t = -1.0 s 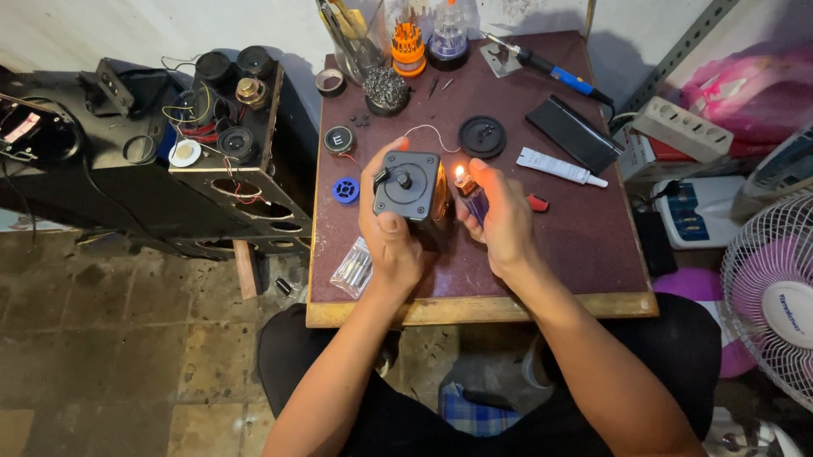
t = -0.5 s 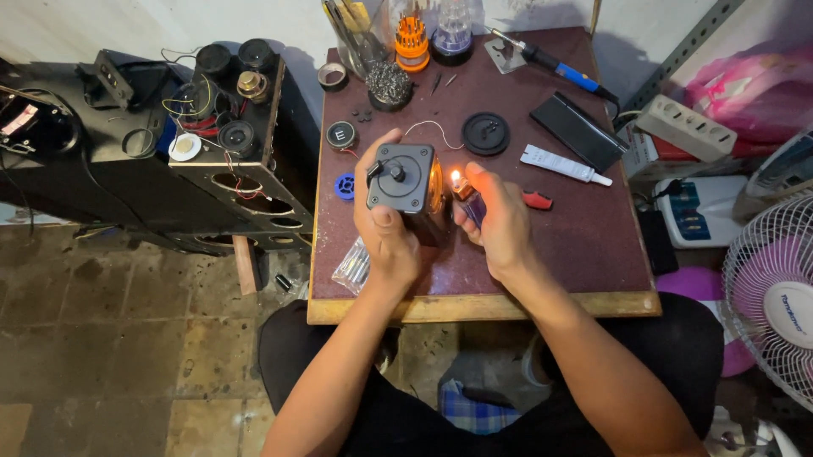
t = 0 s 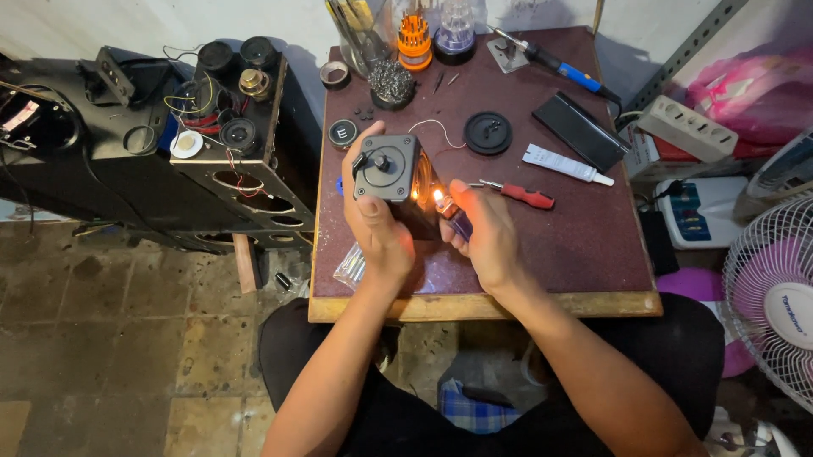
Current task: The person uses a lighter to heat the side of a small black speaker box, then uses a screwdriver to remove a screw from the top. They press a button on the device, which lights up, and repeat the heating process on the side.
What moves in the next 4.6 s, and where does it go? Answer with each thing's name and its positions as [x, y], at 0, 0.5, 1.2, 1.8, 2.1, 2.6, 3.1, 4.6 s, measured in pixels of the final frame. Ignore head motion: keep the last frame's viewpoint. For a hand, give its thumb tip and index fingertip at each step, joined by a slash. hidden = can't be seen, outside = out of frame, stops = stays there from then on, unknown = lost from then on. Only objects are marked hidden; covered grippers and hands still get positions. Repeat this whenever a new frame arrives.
small black speaker box: [395, 182] [406, 182] [418, 184] [436, 209] [456, 232] [465, 245] [479, 253] [480, 254]
purple lighter: [456, 220] [463, 221] [469, 216] [527, 165] [506, 188] hidden hidden hidden
left hand: [365, 201]/[378, 127] [377, 200]/[391, 127] [390, 205]/[400, 133] [376, 177]/[372, 151] [389, 162]/[473, 149] [420, 160]/[503, 162] [437, 169]/[513, 173] [451, 169]/[504, 184]
right hand: [457, 187]/[441, 222] [462, 187]/[445, 227] [468, 178]/[449, 231] [547, 141]/[525, 150] [522, 180]/[513, 171] [519, 211]/[500, 211] [531, 166]/[508, 144] [494, 212]/[499, 171]

